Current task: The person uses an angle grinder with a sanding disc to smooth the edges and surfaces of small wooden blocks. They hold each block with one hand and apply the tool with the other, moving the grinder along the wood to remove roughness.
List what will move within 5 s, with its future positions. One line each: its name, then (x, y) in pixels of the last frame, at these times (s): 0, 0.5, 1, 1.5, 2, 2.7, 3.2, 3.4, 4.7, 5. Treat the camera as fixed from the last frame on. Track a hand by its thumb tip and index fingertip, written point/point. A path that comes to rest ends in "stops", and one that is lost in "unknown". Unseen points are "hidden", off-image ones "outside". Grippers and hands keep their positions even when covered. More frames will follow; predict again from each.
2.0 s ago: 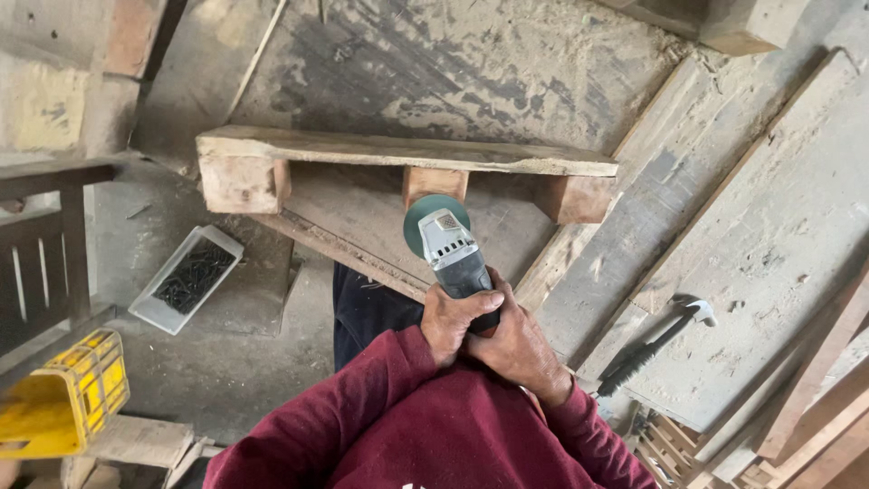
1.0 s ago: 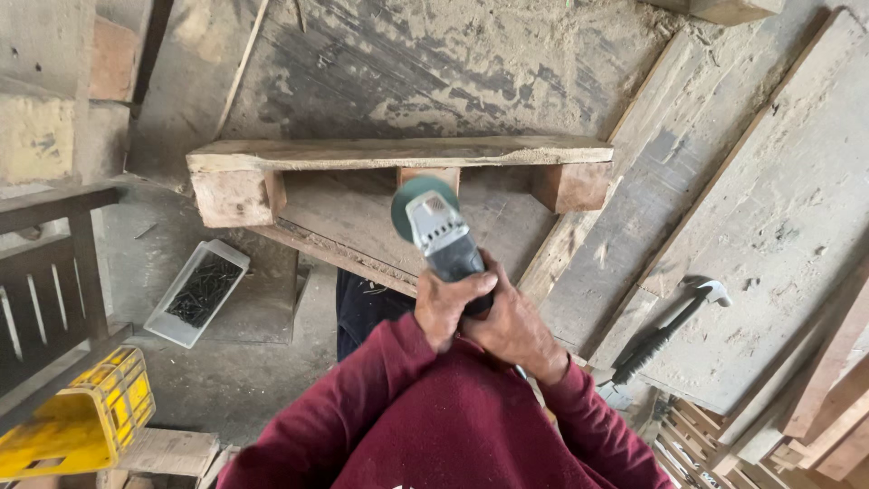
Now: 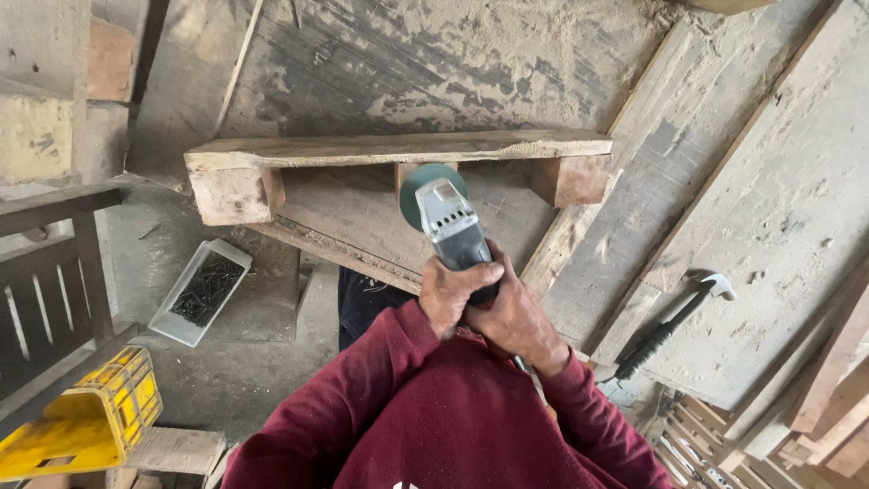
angle grinder with green sanding disc: (460, 244) (476, 272) (477, 253) (457, 264) (451, 280) (471, 273) (471, 272) (476, 277) (452, 266) (465, 270)
left hand: (498, 274)/(495, 263) (512, 291)/(506, 276) (513, 283)/(509, 269) (491, 292)/(489, 276) (486, 301)/(480, 279) (503, 302)/(499, 281) (503, 301)/(499, 276) (507, 304)/(502, 280) (483, 291)/(480, 269) (495, 298)/(493, 277)
right hand: (460, 306)/(484, 241) (473, 324)/(502, 257) (472, 316)/(499, 250) (465, 326)/(486, 257) (463, 332)/(482, 263) (466, 328)/(503, 261) (469, 327)/(505, 262) (471, 330)/(506, 265) (447, 318)/(483, 251) (462, 324)/(495, 259)

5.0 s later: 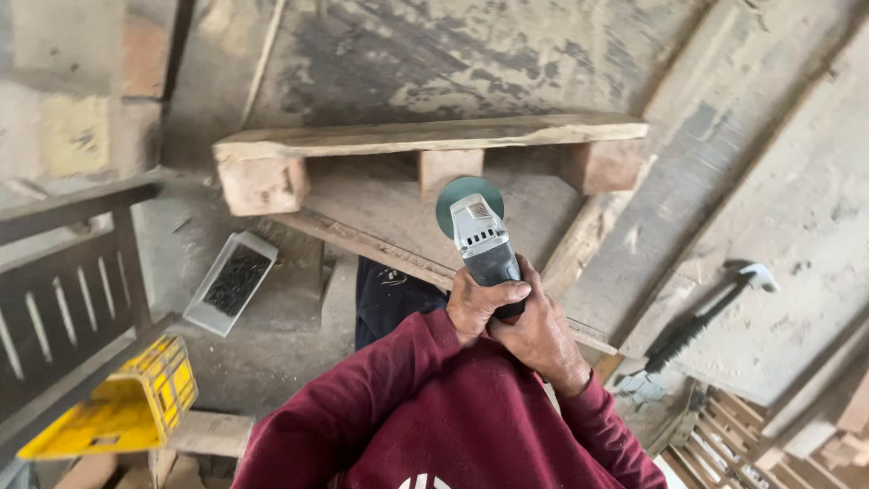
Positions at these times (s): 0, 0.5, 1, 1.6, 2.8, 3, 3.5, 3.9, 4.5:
angle grinder with green sanding disc: (490, 261) (617, 280) (637, 273) (682, 232) (653, 232) (669, 242) (667, 255) (675, 264) (731, 372)
wooden plank with three attached blocks: (448, 148) (448, 148) (435, 138) outside (422, 144) (427, 140) (444, 114) (446, 104) (476, 155)
left hand: (522, 289)/(519, 267) (496, 228)/(490, 222) (528, 143)/(507, 120) outside (438, 206)/(422, 115) (446, 200)/(431, 108) (457, 140)/(438, 38) (473, 173)/(483, 65) (512, 196)/(529, 124)
right hand: (487, 315)/(521, 249) (577, 317)/(603, 282) (600, 295)/(617, 277) (642, 255)/(660, 240) (609, 262)/(630, 242) (624, 262)/(645, 246) (623, 278)/(646, 255) (632, 293)/(648, 269) (699, 391)/(695, 371)

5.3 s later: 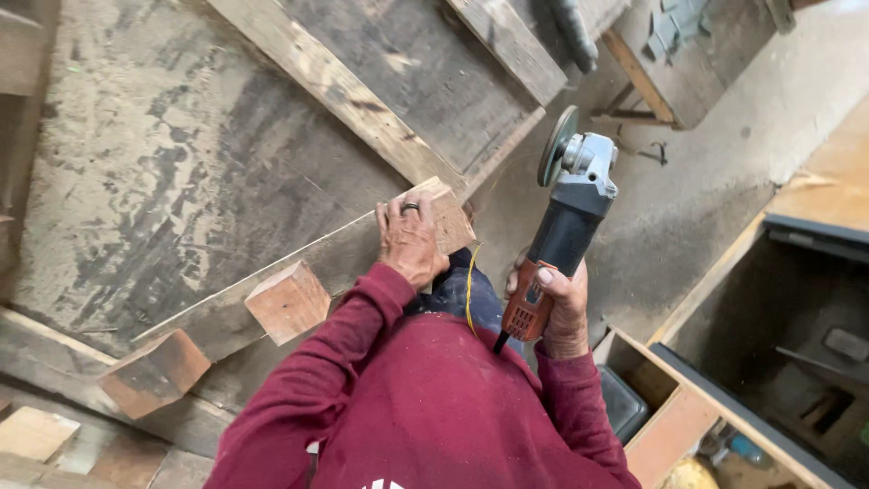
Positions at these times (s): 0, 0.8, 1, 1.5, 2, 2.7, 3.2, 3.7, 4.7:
angle grinder with green sanding disc: (568, 228) (577, 284) (552, 289) (535, 288) (533, 271) (532, 270) (536, 279) (536, 285) (528, 306)
wooden plank with three attached blocks: (292, 289) (343, 252) (346, 256) (344, 254) (348, 251) (339, 255) (337, 254) (338, 257) (325, 258)
left hand: (442, 255)/(428, 199) (465, 268)/(469, 195) (475, 212)/(447, 180) (454, 195)/(448, 204) (455, 195)/(447, 207) (448, 200)/(445, 212) (448, 202)/(445, 213) (447, 202)/(445, 215) (440, 201)/(440, 217)
right hand: (545, 273)/(538, 256) (576, 319)/(559, 278) (552, 318)/(537, 282) (541, 312)/(520, 281) (541, 292)/(520, 270) (538, 290)/(518, 269) (542, 303)/(519, 271) (540, 311)/(520, 276) (530, 335)/(515, 300)

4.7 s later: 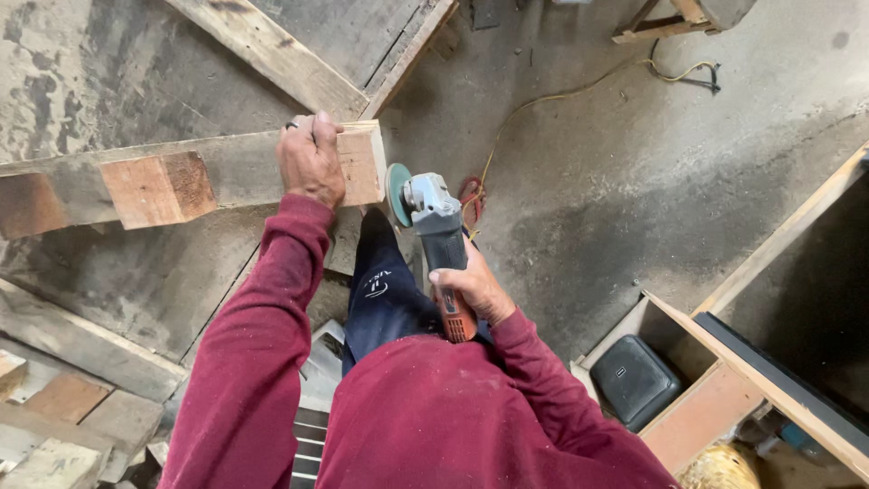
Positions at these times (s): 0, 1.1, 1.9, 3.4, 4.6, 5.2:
angle grinder with green sanding disc: (443, 246) (444, 248) (442, 243) (446, 202) (444, 223) (447, 221)
right hand: (436, 279)/(433, 240) (438, 277)/(431, 230) (441, 272)/(433, 242) (443, 225)/(433, 202) (444, 258)/(434, 218) (442, 245)/(436, 216)

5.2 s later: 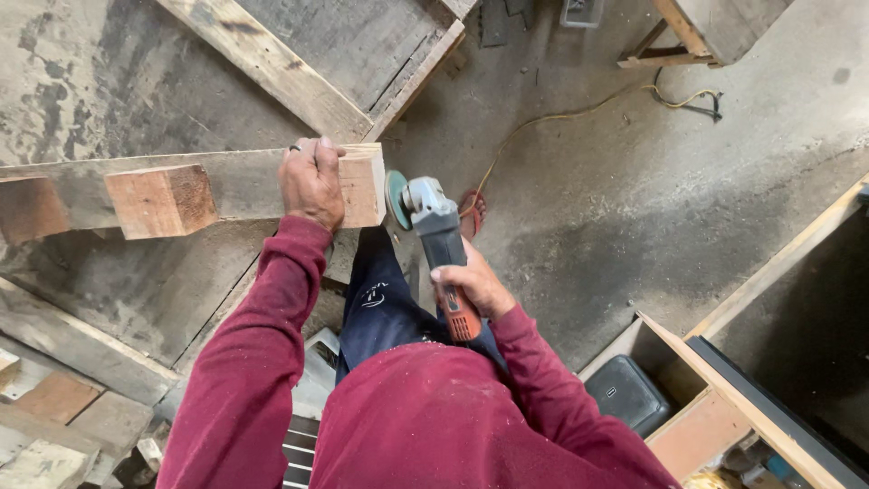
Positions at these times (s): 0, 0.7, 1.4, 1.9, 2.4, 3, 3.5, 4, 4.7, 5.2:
angle grinder with green sanding disc: (443, 246) (440, 263) (469, 224) (471, 220) (445, 223) (384, 230) (337, 231) (369, 222) (450, 242) (473, 212)
wooden plank with three attached blocks: (171, 194) (170, 195) (168, 196) (168, 196) (168, 196) (149, 188) (158, 175) (155, 176) (148, 107) (163, 110)
left hand: (325, 139)/(338, 155) (325, 138)/(338, 154) (427, 268)/(410, 238) (466, 330)/(438, 277) (351, 293)/(314, 244) (198, 203)/(135, 146) (154, 144)/(113, 153) (310, 285)/(332, 235) (341, 196)/(341, 109) (424, 299)/(443, 276)
right hand: (437, 270)/(432, 239) (435, 289)/(432, 256) (459, 245)/(462, 232) (458, 247)/(461, 217) (425, 254)/(433, 225) (360, 267)/(371, 232) (317, 273)/(339, 230) (347, 257)/(366, 214) (423, 263)/(426, 246) (448, 229)/(447, 219)

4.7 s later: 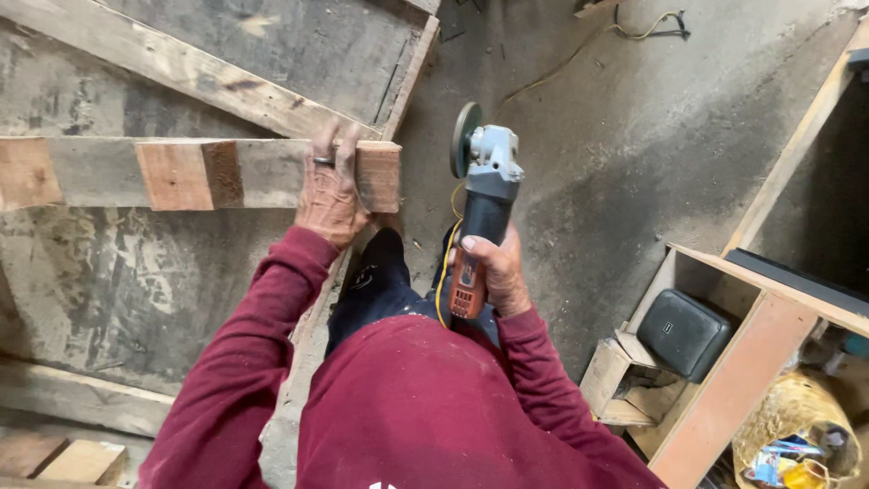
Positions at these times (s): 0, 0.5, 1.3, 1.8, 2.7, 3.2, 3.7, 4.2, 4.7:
angle grinder with green sanding disc: (486, 215) (498, 182) (459, 234) (451, 252) (448, 242) (452, 238) (450, 230) (455, 263) (453, 268)
wooden plank with three attached blocks: (197, 173) (209, 171) (216, 179) stops
left hand: (371, 207)/(356, 125) (476, 275)/(489, 247) (365, 143)/(364, 167) stops
right hand: (469, 240)/(464, 226) (481, 204)/(474, 197) (454, 258)/(447, 227) (441, 276)/(438, 254) (440, 265)/(438, 243) (441, 259)/(440, 231) (442, 255)/(442, 232) (450, 289)/(443, 252) (449, 298)/(441, 258)

